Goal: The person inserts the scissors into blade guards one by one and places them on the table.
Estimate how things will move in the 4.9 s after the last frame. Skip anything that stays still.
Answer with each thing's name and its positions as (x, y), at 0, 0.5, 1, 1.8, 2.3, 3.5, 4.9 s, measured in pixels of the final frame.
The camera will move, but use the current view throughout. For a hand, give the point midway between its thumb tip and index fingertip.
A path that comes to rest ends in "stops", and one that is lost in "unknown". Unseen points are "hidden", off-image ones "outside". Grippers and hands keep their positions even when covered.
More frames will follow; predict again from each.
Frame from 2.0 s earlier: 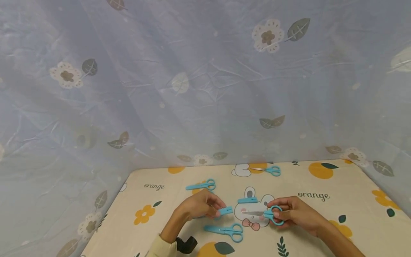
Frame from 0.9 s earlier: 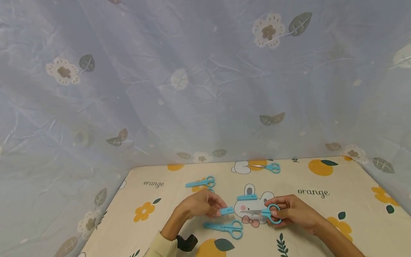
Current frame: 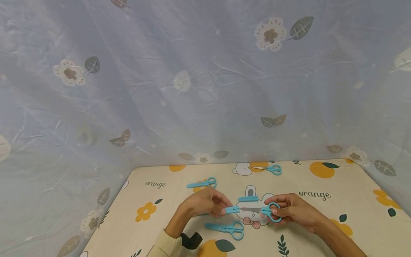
blue-handled scissors: (262, 211) (260, 211) (257, 212) (255, 213) (254, 214) (254, 215) (254, 218)
blue blade guard: (229, 211) (231, 210) (235, 211) (238, 213) (238, 214) (239, 215) (241, 219)
left hand: (228, 209) (230, 209) (233, 209) (236, 211) (236, 213) (238, 213) (240, 218)
right hand: (266, 205) (264, 205) (261, 206) (259, 207) (258, 208) (256, 209) (255, 214)

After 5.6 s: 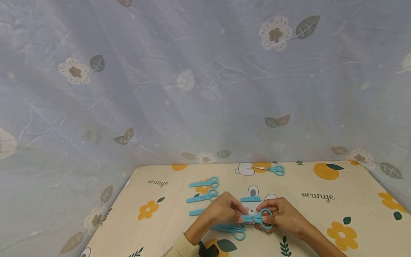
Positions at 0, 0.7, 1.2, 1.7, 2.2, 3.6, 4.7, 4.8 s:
blue-handled scissors: (255, 218) (255, 218) (255, 219) (254, 220) (255, 220) (253, 200) (250, 188) (250, 188)
blue blade guard: (244, 218) (245, 219) (245, 219) (247, 220) (247, 220) (241, 200) (239, 188) (239, 188)
left hand: (243, 218) (244, 218) (245, 219) (246, 220) (247, 219) (241, 200) (234, 188) (234, 187)
right hand: (257, 214) (257, 215) (257, 216) (256, 217) (255, 216) (259, 194) (256, 182) (257, 182)

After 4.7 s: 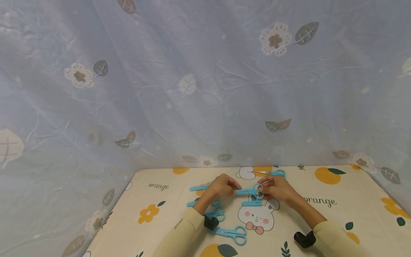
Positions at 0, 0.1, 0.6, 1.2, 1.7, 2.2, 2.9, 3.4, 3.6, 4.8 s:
left hand: (235, 191) (235, 191) (237, 190) (238, 187) (240, 188) (247, 195) (250, 199) (250, 200) (250, 201) (251, 207)
right hand: (257, 185) (258, 186) (259, 185) (262, 186) (271, 186) (276, 187) (283, 179) (282, 173) (280, 170) (277, 175)

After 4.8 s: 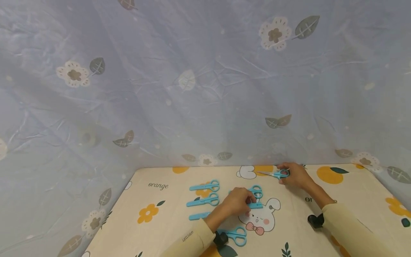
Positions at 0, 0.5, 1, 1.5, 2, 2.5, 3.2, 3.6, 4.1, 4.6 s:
blue-handled scissors: (274, 174) (275, 176) (277, 184) (283, 195) (281, 208) (276, 216) (269, 224) stops
blue blade guard: (253, 206) (254, 209) (254, 213) (245, 211) (236, 209) (230, 215) (229, 221) (232, 222) stops
left hand: (251, 207) (251, 209) (251, 213) (244, 212) (235, 209) (228, 214) (227, 219) stops
right hand: (277, 175) (277, 176) (281, 182) (287, 192) (284, 204) (278, 210) (272, 219) stops

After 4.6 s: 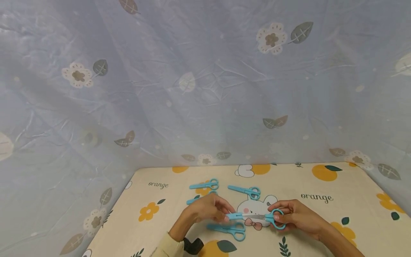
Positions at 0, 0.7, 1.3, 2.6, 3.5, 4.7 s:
blue-handled scissors: (266, 218) (266, 217) (265, 218) (257, 219) stops
blue blade guard: (232, 216) (232, 216) (233, 217) (239, 219) (240, 219) (243, 221)
left hand: (230, 216) (230, 215) (231, 216) (236, 217) (238, 218) (241, 219)
right hand: (269, 212) (269, 211) (269, 213) (261, 215) stops

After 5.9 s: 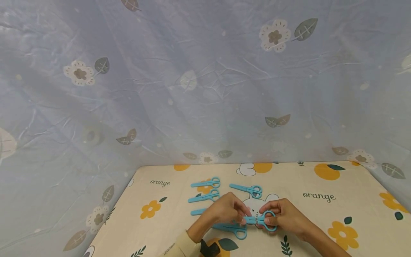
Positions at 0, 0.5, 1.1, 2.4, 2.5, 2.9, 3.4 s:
blue-handled scissors: (258, 221) (259, 220) (259, 220) (261, 209) stops
blue blade guard: (247, 221) (248, 220) (250, 220) (251, 208) stops
left hand: (246, 219) (248, 218) (250, 218) (249, 207) stops
right hand: (260, 216) (260, 216) (259, 216) (264, 204) (265, 204) (267, 203) (270, 200)

